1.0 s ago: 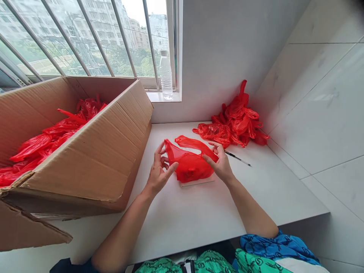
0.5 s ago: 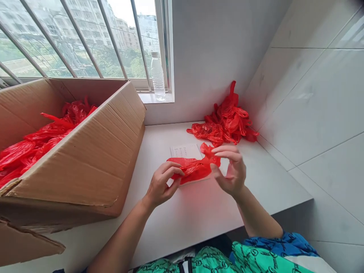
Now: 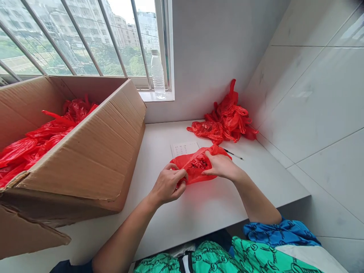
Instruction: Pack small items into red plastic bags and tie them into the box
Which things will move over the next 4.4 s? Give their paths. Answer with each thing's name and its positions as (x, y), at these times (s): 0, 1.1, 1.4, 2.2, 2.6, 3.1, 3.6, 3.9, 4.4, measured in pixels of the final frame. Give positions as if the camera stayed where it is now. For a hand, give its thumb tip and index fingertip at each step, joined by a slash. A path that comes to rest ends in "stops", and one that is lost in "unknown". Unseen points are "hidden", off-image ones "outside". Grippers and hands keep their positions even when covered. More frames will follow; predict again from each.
red and white patterned candy packet: (198, 162) (193, 166) (191, 163) (187, 164) (187, 167) (185, 163) (187, 166) (190, 161) (190, 165)
left hand: (181, 180)/(185, 182) (187, 179)/(183, 182) (186, 169)/(184, 165) (181, 163)/(183, 163) (186, 167)/(185, 167) (181, 162)/(182, 167) (181, 162)/(181, 169) (183, 167)/(184, 171) (187, 172)/(187, 161)
right hand: (203, 174)/(206, 163) (197, 167)/(199, 162) (190, 166)/(187, 166) (191, 157)/(188, 159) (189, 162)/(188, 164) (189, 161)/(189, 166) (189, 160)/(187, 166) (194, 158)/(193, 162) (194, 159)/(189, 164)

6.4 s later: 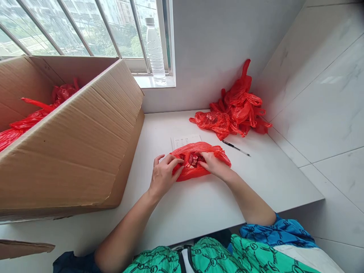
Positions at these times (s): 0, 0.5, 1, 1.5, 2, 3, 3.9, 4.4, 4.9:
left hand: (181, 165)/(183, 163) (181, 166)/(181, 160) (183, 168)/(186, 165) (182, 164)/(182, 161) (180, 164)/(181, 165) (177, 161)/(178, 170) (169, 159)/(169, 160) (167, 172)/(175, 166) (153, 139)/(154, 140)

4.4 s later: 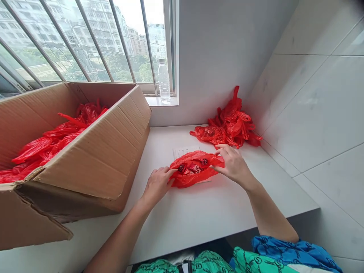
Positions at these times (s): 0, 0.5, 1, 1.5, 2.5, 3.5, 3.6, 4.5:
red plastic bag: (193, 168) (203, 164) (196, 162) (189, 172) (186, 171) (194, 169) (194, 172) (191, 174)
left hand: (171, 178)/(178, 173) (164, 145)/(164, 146) (179, 140)/(174, 133) (189, 154)/(188, 159) (184, 154)/(189, 147) (195, 166)/(193, 155) (194, 169)/(193, 155) (191, 176)/(190, 164)
right hand: (213, 163)/(216, 157) (230, 122)/(227, 132) (205, 135)/(208, 118) (184, 146)/(179, 140) (191, 157)/(190, 157) (194, 173)/(195, 149) (191, 173)/(192, 150) (189, 178)/(188, 161)

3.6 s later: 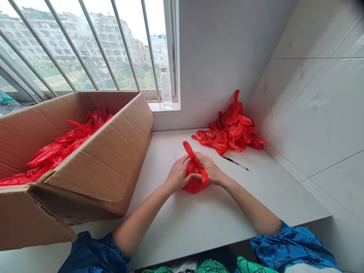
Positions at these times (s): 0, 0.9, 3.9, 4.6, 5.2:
red plastic bag: (195, 175) (192, 177) (96, 122) stops
red plastic bag: (211, 139) (211, 139) (211, 139) (211, 139) (200, 134)
white paper notepad: (188, 154) (188, 154) (191, 167) stops
left hand: (195, 172)/(194, 158) (193, 179)/(192, 167) unknown
right hand: (193, 176)/(194, 153) (191, 181)/(190, 164) (192, 176)/(190, 176) (205, 149)/(203, 146) (208, 135)/(207, 131)

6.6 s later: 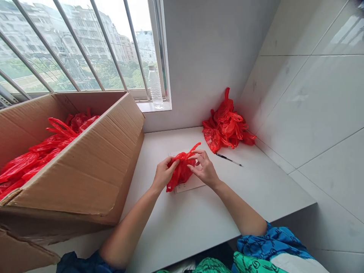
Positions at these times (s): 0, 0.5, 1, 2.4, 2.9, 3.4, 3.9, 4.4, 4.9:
left hand: (181, 160)/(181, 163) (177, 162)/(180, 166) (165, 159)/(167, 164) (179, 171)/(183, 170) (162, 162)/(162, 161) (163, 169)/(161, 158) (161, 177)/(163, 183) (183, 176)/(186, 174) (178, 188)/(172, 180)
right hand: (189, 166)/(188, 160) (189, 168)/(188, 168) (200, 163)/(200, 165) (190, 167)/(190, 169) (207, 155)/(207, 157) (210, 156)/(210, 157) (191, 178)/(191, 157) (191, 173)/(188, 164) (194, 188)/(192, 168)

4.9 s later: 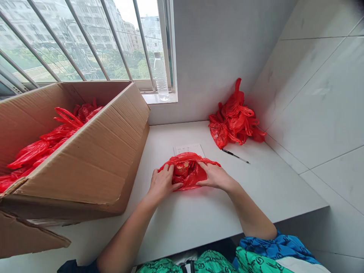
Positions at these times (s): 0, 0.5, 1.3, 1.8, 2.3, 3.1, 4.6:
red plastic bag: (187, 171) (190, 169) (191, 166) (191, 165) (192, 165) (191, 168) (190, 169)
red snack packet with gold print: (183, 168) (189, 171) (193, 162) (191, 168) (188, 170) (188, 162) (186, 160)
left hand: (181, 182)/(176, 173) (186, 177)/(185, 167) (183, 179)/(184, 175) (181, 170)/(181, 165) (179, 166)/(177, 172) (178, 173)/(180, 173) (176, 169)/(176, 171)
right hand: (198, 183)/(196, 163) (192, 169)/(191, 163) (203, 157)/(201, 155) (197, 160)/(195, 164) (196, 158)/(196, 167) (196, 163)/(194, 162) (187, 171)/(183, 167)

